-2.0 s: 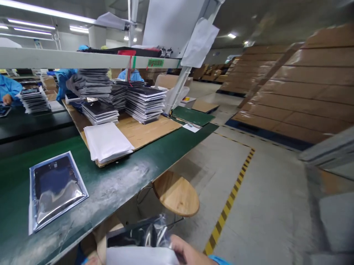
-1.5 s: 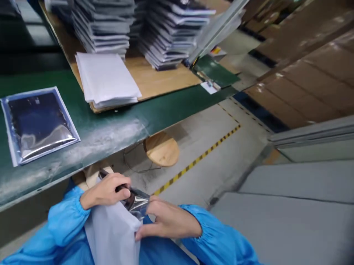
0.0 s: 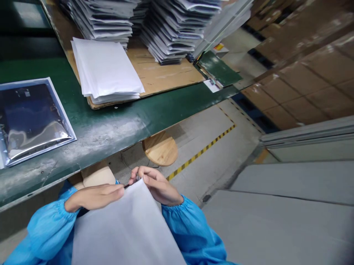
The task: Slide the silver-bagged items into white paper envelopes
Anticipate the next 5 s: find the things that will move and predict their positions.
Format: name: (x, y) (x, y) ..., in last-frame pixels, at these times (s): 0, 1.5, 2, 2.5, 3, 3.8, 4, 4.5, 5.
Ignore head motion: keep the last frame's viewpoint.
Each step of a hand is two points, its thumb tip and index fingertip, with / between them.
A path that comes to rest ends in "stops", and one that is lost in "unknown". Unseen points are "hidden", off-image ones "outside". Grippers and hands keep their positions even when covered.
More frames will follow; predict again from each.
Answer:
silver-bagged dark panel: (133, 183) (88, 205) (121, 192) (114, 224) (126, 208) (101, 218) (99, 216) (118, 205) hidden
white paper envelope: (124, 232) (102, 206) (105, 230) (99, 227) (93, 204) (97, 195) (97, 192) (108, 186) (161, 190)
left hand: (127, 193)/(120, 202) (83, 234)/(90, 232) outside outside outside (72, 227)/(64, 220) (74, 223)/(63, 219) (83, 229)/(75, 217) (159, 161)/(159, 144)
right hand: (142, 178)/(144, 182) (99, 208)/(86, 192) (108, 226)/(95, 234) (123, 227)/(103, 232) (98, 243)/(98, 246) (127, 202)/(128, 195) (128, 195)/(132, 194) (137, 182)/(135, 179) (205, 202)/(209, 202)

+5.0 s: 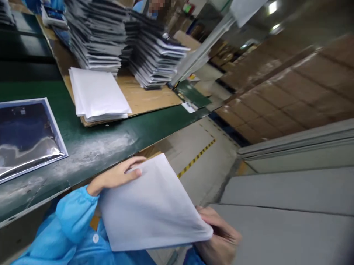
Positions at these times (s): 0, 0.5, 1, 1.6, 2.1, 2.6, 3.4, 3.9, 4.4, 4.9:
white paper envelope: (149, 206) (111, 198) (69, 181) (40, 166) (27, 172) (24, 153) (76, 142) (79, 188) (96, 84) (98, 99)
left hand: (146, 177)/(146, 161) (87, 183)/(87, 174) (11, 160)/(15, 151) outside outside outside (32, 157)/(30, 141) (12, 234)/(38, 199) outside outside
right hand: (187, 217)/(191, 216) (159, 174)/(160, 170) (135, 184)/(130, 156) (104, 192)/(104, 196) (90, 210)/(102, 205) (81, 187)/(85, 156) (111, 152)/(105, 147) (96, 179)/(86, 167) (110, 95)/(117, 93) (115, 109)/(121, 107)

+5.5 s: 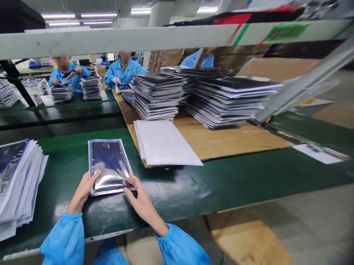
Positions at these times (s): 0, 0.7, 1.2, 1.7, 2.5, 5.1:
silver-bagged dark panel: (110, 166) (109, 177) hidden hidden (111, 206) hidden
white paper envelope: hidden hidden (77, 151) (84, 178) (81, 182) (90, 181)
left hand: (101, 171)/(99, 171) (72, 193)/(79, 193) (67, 181)/(73, 170) (78, 208)/(78, 192) (69, 233)/(68, 232) (70, 234)/(78, 215)
right hand: (127, 187)/(130, 174) (124, 194)/(122, 188) unknown

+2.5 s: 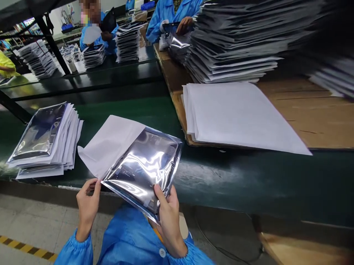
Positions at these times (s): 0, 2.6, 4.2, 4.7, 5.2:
silver-bagged dark panel: (145, 169) hidden (141, 164) (138, 165) (139, 162)
white paper envelope: (110, 144) (118, 144) (106, 143) (103, 142) (105, 147)
left hand: (100, 182)/(99, 181) (100, 183)/(107, 170) (104, 184)/(106, 185) (110, 158)/(112, 162) (87, 159)/(78, 149)

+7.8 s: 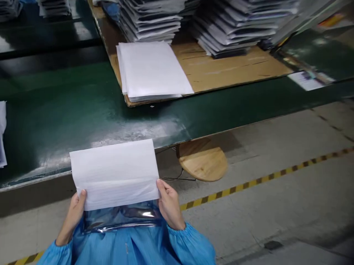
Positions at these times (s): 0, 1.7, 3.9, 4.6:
white paper envelope: (115, 175) hidden (146, 65) (146, 65)
silver-bagged dark panel: hidden hidden outside (31, 27)

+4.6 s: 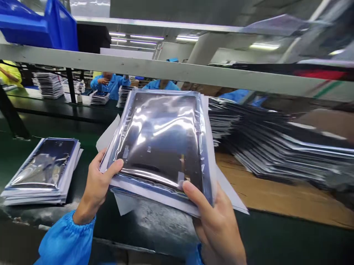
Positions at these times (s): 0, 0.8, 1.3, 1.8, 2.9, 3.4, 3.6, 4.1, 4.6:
stack of silver bags and envelopes: (158, 151) (134, 185) (137, 187) (163, 209) stops
silver-bagged dark panel: (159, 140) (127, 178) (127, 179) (138, 175) hidden hidden hidden (170, 234) (155, 228)
white paper envelope: hidden hidden hidden (112, 158) (123, 170) (131, 167) (140, 171) (131, 183) (127, 186)
left hand: (122, 161)/(118, 150) (107, 191)/(100, 185) (110, 181)/(104, 177) (103, 172)/(100, 168) (126, 161)/(121, 158) (146, 176)/(142, 176) (144, 196)/(142, 192) (113, 220)/(107, 226) (109, 231)/(107, 235)
right hand: (181, 181)/(182, 164) (147, 201)/(149, 187) (145, 198)/(147, 184) (160, 198)/(157, 181) unknown

